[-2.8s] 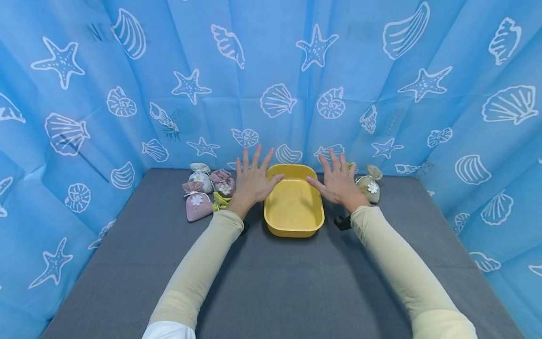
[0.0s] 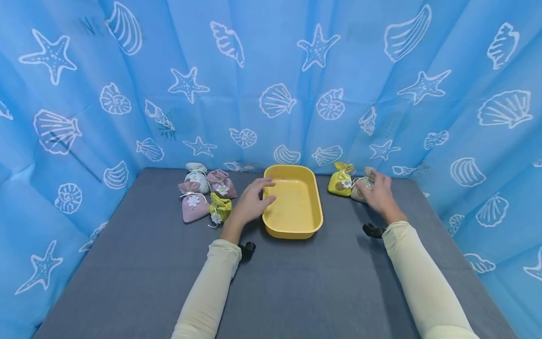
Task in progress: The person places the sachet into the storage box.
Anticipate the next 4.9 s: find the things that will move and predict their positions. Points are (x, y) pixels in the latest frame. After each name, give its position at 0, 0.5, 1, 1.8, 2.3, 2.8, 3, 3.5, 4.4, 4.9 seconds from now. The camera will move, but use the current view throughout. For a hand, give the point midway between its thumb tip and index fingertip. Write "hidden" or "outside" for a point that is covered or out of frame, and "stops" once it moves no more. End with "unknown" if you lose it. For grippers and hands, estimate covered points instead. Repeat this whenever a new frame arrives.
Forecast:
gray-brown sachet: (362, 188) (362, 188) (362, 188) (362, 191) (361, 194) (359, 192) (357, 188) (344, 179) (305, 170) (299, 177)
right hand: (371, 176) (372, 183) (372, 187) (378, 181) (372, 184) (371, 182) (369, 177) (355, 165) (315, 158) (305, 165)

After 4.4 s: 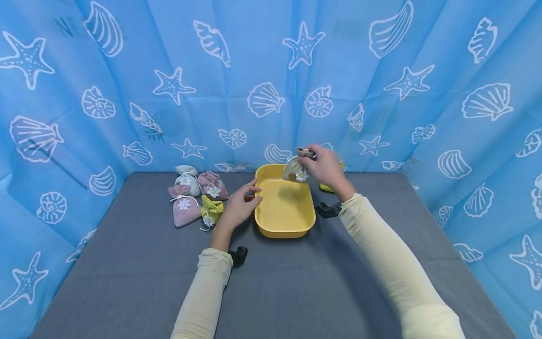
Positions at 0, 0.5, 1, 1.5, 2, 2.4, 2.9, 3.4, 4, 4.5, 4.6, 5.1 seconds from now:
gray-brown sachet: (296, 169) (289, 176) stops
right hand: (305, 156) (296, 164) (294, 168) (294, 165) (304, 164) (322, 166) (341, 169) (343, 170) (346, 168) (338, 174) (338, 174) (337, 167)

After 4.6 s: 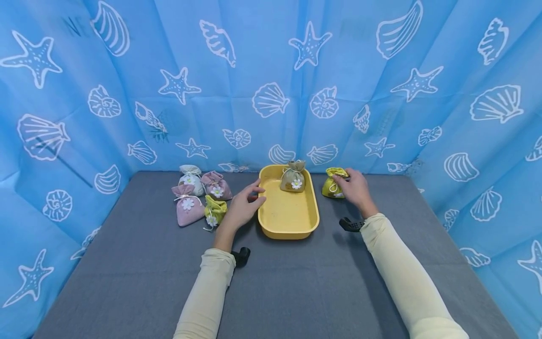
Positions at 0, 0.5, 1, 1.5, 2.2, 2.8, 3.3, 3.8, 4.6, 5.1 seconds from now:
yellow sachet: (333, 186) (331, 180) (322, 168) (298, 167) (278, 168) (270, 175) stops
right hand: (342, 176) (342, 169) (333, 157) (312, 155) (287, 158) (282, 165) (279, 164) (278, 168) (307, 186) (314, 208)

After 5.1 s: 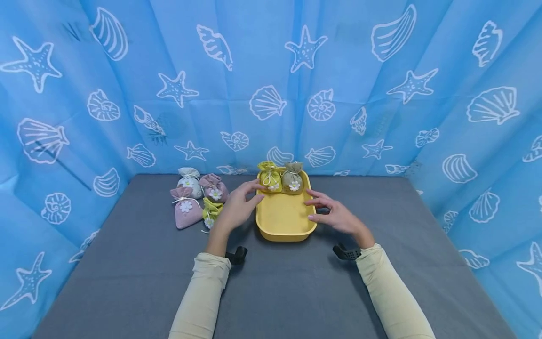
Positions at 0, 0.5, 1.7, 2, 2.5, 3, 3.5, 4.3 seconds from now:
yellow sachet: (211, 214) (211, 214) (218, 219) (218, 218) (218, 216) (225, 202) (244, 184) (285, 174)
left hand: (269, 192) (259, 182) (226, 213) (220, 213) (222, 205) (228, 188) (253, 169) (293, 158)

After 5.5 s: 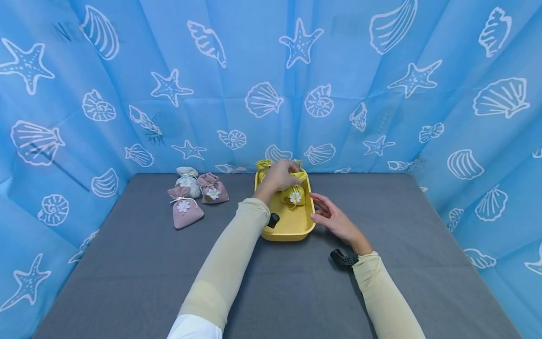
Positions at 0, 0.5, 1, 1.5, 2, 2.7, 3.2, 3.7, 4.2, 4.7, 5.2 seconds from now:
dusty pink sachet with brown contents: (213, 190) (213, 190) (213, 190) (213, 190) (213, 190) (213, 190) (214, 191) (215, 193) (219, 189) (228, 186) (240, 175)
left hand: (305, 177) (306, 175) (298, 169) (271, 166) (237, 165) (215, 174) (215, 182) (218, 185) (221, 179) (225, 170) (240, 159)

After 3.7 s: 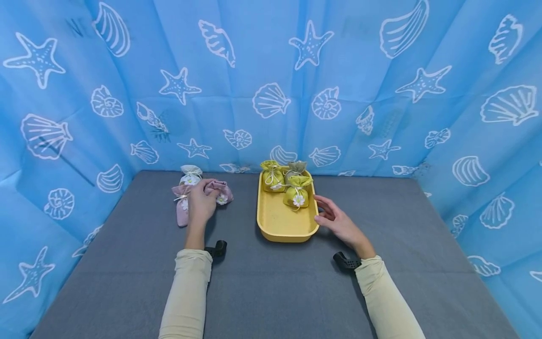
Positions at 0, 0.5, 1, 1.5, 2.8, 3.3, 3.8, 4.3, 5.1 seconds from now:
dusty pink sachet with brown contents: (221, 192) (225, 188) (234, 185) (246, 175) (298, 205) (300, 216) stops
left hand: (222, 184) (226, 178) (230, 169) (246, 158) (308, 192) (309, 205) (310, 205) (308, 195) (252, 177)

